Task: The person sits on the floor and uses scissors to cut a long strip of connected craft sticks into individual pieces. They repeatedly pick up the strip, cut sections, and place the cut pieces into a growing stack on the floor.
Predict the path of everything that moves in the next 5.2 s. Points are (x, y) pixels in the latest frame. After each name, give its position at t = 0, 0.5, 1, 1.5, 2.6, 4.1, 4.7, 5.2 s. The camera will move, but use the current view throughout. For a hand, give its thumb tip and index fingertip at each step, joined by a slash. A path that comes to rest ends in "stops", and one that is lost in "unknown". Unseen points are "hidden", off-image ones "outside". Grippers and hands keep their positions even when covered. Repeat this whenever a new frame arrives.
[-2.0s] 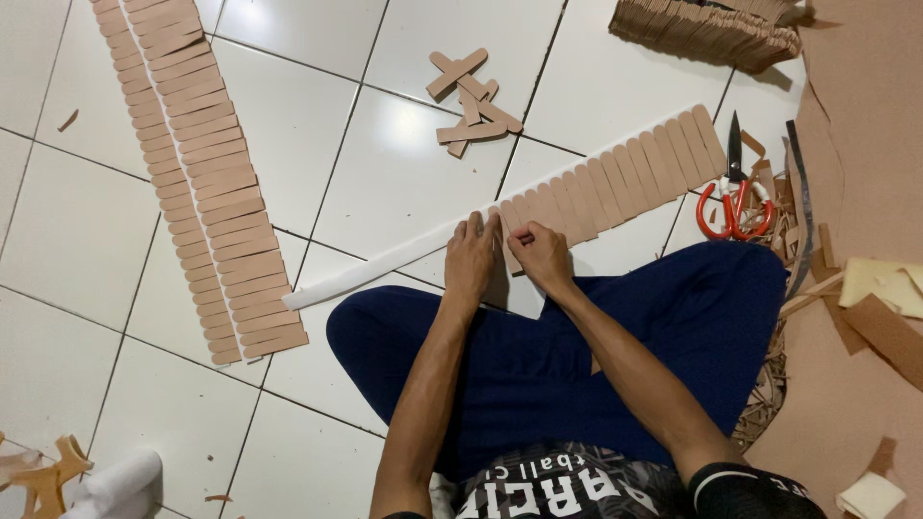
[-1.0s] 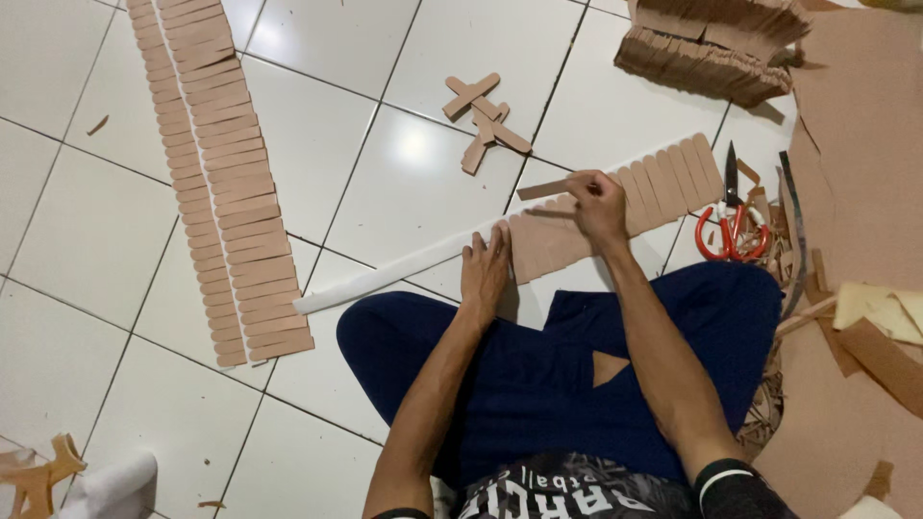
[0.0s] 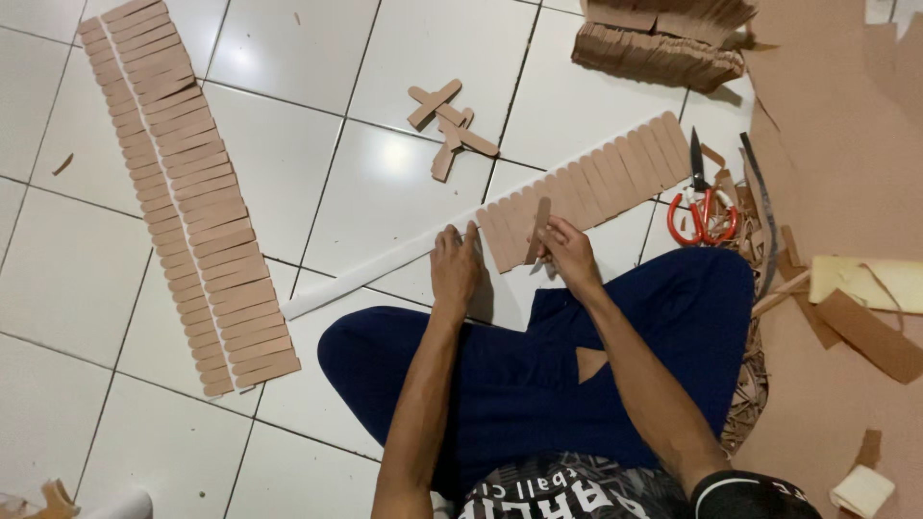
white strip with a row of tan tabs: (548, 205) (544, 218) (548, 216) (548, 217) (553, 226) (563, 206) stops
tan rounded tab: (539, 231) (486, 257) (488, 257) (488, 258) hidden hidden hidden hidden
tan rounded tab: (475, 141) (475, 141) (475, 141) (475, 141) (475, 141) (497, 252) (487, 257) (488, 258)
left hand: (471, 252)/(469, 225) (471, 260)/(465, 236) (470, 264)/(464, 240) (470, 265)/(462, 239) (466, 268)/(455, 242) (470, 250)/(471, 235) stops
right hand: (538, 227)/(533, 223) (492, 258)/(495, 253) (494, 260)/(500, 257) (494, 259)/(500, 257) (436, 215)/(458, 165) (503, 250)/(503, 243) (492, 255)/(496, 252) (492, 254)/(497, 252)

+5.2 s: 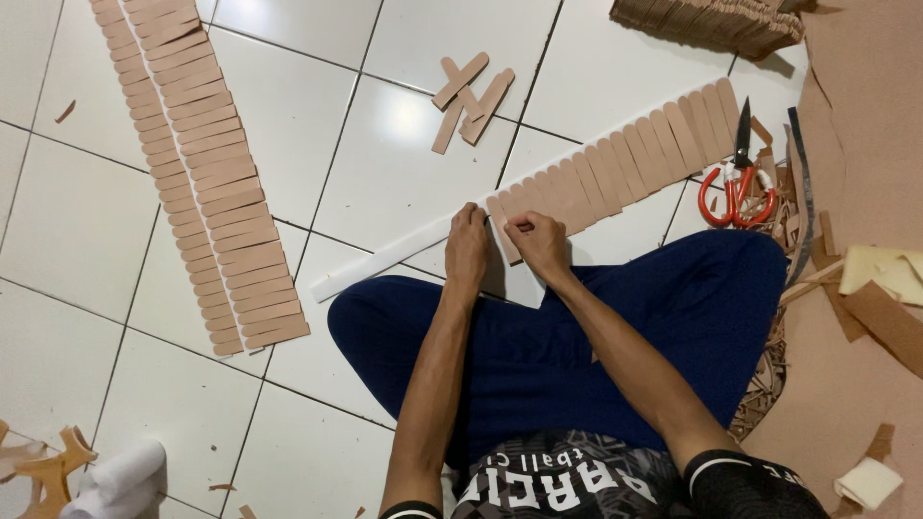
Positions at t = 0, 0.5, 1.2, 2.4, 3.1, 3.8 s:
white strip with a row of tan tabs: (580, 183) (581, 185) (589, 184) (596, 176) stops
tan rounded tab: (490, 99) (490, 99) (492, 99) (508, 230) (511, 230) hidden
left hand: (479, 228)/(480, 208) (492, 230)/(490, 199) (506, 235)/(504, 204) (490, 239)/(484, 212) (497, 234)/(492, 209) (503, 238)/(500, 205)
right hand: (507, 225)/(512, 223) (506, 224)/(512, 223) (477, 108)/(489, 95) (514, 229)/(519, 226) (514, 228)/(520, 225) (478, 113)/(493, 101)

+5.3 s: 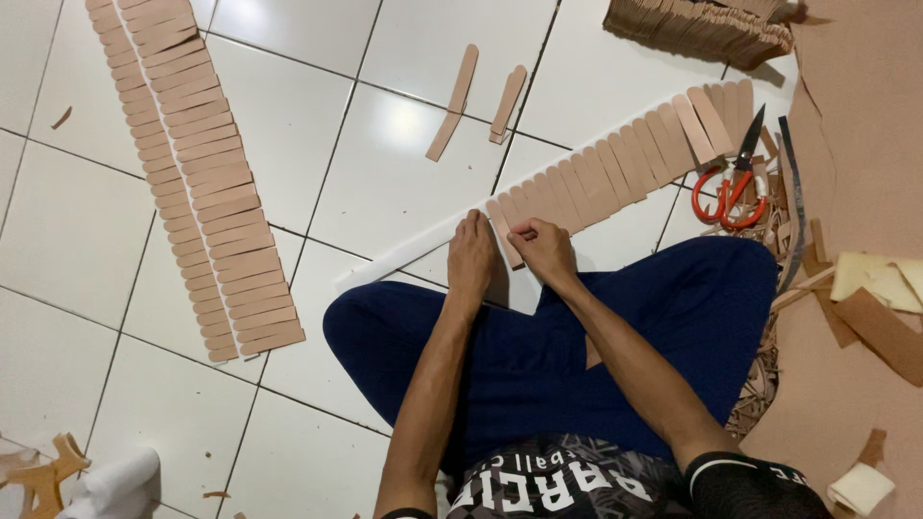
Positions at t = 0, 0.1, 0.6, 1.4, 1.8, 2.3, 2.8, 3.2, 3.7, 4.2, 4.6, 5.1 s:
white strip with a row of tan tabs: (598, 176) (599, 176) (600, 176) (602, 179) (603, 179) (612, 172) (628, 157) (611, 169) (610, 167) (611, 168) (613, 176) (623, 165)
tan rounded tab: (508, 101) (508, 101) (508, 101) (508, 101) (508, 101) (508, 101) (549, 105) (507, 229) (503, 229) (506, 232) hidden hidden
left hand: (485, 239)/(480, 214) (484, 238)/(481, 215) (495, 238)/(490, 207) (490, 246)/(486, 230) (492, 245)/(485, 227) (498, 238)/(494, 201) (500, 233)/(495, 214) (487, 234)/(481, 208) (484, 239)/(479, 213) (495, 235)/(490, 207) (488, 245)/(481, 227) (500, 242)/(494, 212)
right hand: (510, 235)/(515, 232) (510, 234)/(515, 232) (511, 234)/(519, 233) (491, 191)/(496, 183) (491, 205)/(494, 197) (500, 105)/(528, 100) (546, 128)/(553, 125) (517, 238)/(520, 232) (513, 239)/(517, 234) (511, 238)/(518, 234) (454, 153)/(471, 110) (522, 112)/(533, 106)

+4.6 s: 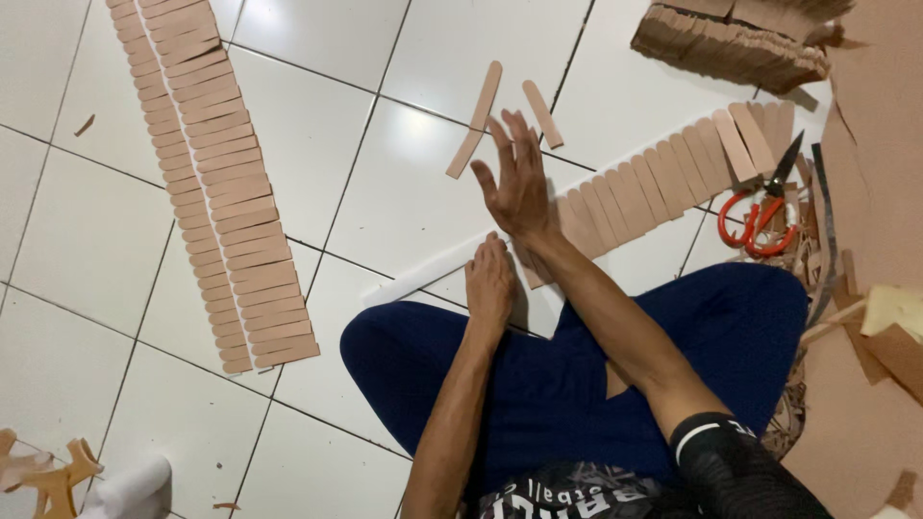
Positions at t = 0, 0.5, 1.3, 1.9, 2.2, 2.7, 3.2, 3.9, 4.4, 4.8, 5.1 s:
white strip with a row of tan tabs: (635, 195) (646, 184) (638, 187) (640, 184) (641, 184) (642, 185) (644, 189) (666, 171) (652, 178) stops
tan rounded tab: (542, 114) (540, 115) (523, 250) (522, 247) (523, 246) (525, 249) hidden hidden hidden hidden hidden
tan rounded tab: (486, 95) (486, 95) (486, 95) (486, 95) (486, 95) (486, 95) (486, 95) (565, 134) (522, 254) stops
left hand: (505, 260)/(498, 242) (517, 257)/(512, 227) (501, 248)/(495, 224) (500, 255)/(496, 227) (502, 254)/(497, 228) (506, 255)/(509, 221) (518, 259)/(514, 224) (523, 252)/(516, 223) (504, 252)/(497, 226) (501, 257)/(496, 236) (501, 257)/(495, 235)
right hand: (475, 169)/(494, 127) (544, 127)/(554, 122) (530, 256)/(534, 251) (530, 252)/(534, 246) (529, 252)/(533, 246) (531, 252)/(536, 248) (497, 182)/(510, 161) (565, 155)/(565, 147) (530, 258)/(535, 252) stops

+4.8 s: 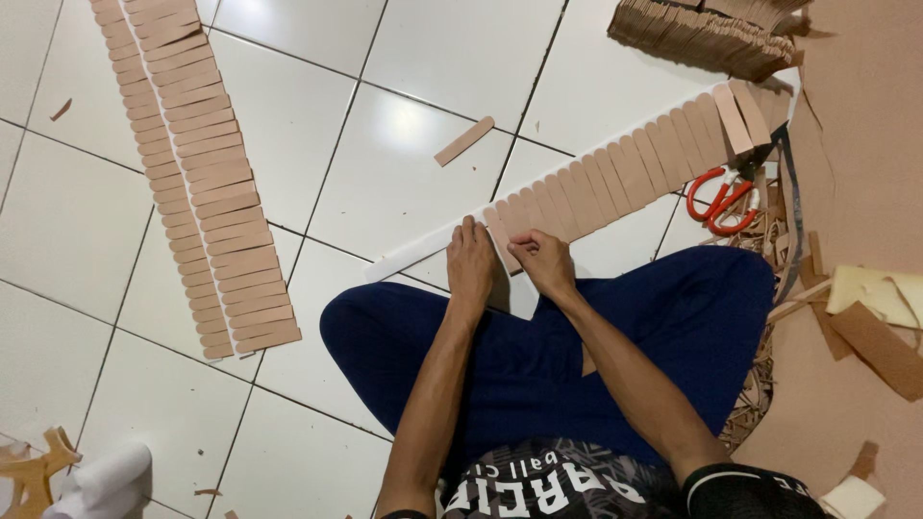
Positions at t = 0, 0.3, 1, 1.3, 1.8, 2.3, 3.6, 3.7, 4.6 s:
tan rounded tab: (464, 140) (464, 140) (464, 140) (464, 140) (464, 140) (457, 141) (509, 243) stops
left hand: (483, 245)/(478, 225) (484, 246)/(477, 224) (484, 246)/(477, 224) (486, 246)/(480, 222) (494, 250)/(489, 217) (504, 249)/(498, 223) (487, 249)/(485, 231) (487, 249)/(485, 231) (496, 249)/(494, 222)
right hand: (509, 245)/(515, 241) (510, 245)/(516, 243) (511, 244)/(517, 242) (511, 244)/(517, 242) (510, 244)/(516, 244) (456, 156)/(466, 139) (513, 241)/(517, 236) stops

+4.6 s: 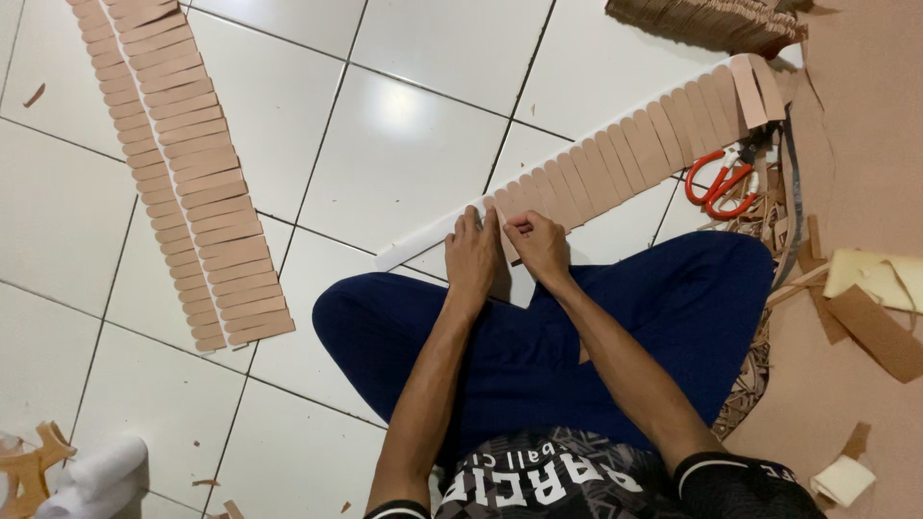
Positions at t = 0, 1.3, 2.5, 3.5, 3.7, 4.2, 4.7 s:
white strip with a row of tan tabs: (632, 151) (614, 157) (618, 151) (620, 159) (624, 156) (594, 159) (515, 163)
red-handled scissors: (733, 169) (731, 152) (497, 250) (534, 232) (569, 239) (560, 225) (541, 194)
left hand: (490, 236)/(487, 208) (455, 219)/(448, 194) (455, 194)/(447, 186) (435, 192)/(423, 171) (467, 207)/(454, 177) (416, 177)/(414, 168) (343, 171)/(339, 166)
right hand: (506, 226)/(513, 225) (698, 165)/(748, 141) (486, 244)/(483, 260) (521, 222)/(525, 244) (564, 223)/(554, 241) (547, 209)/(542, 227) (525, 199)/(544, 178)

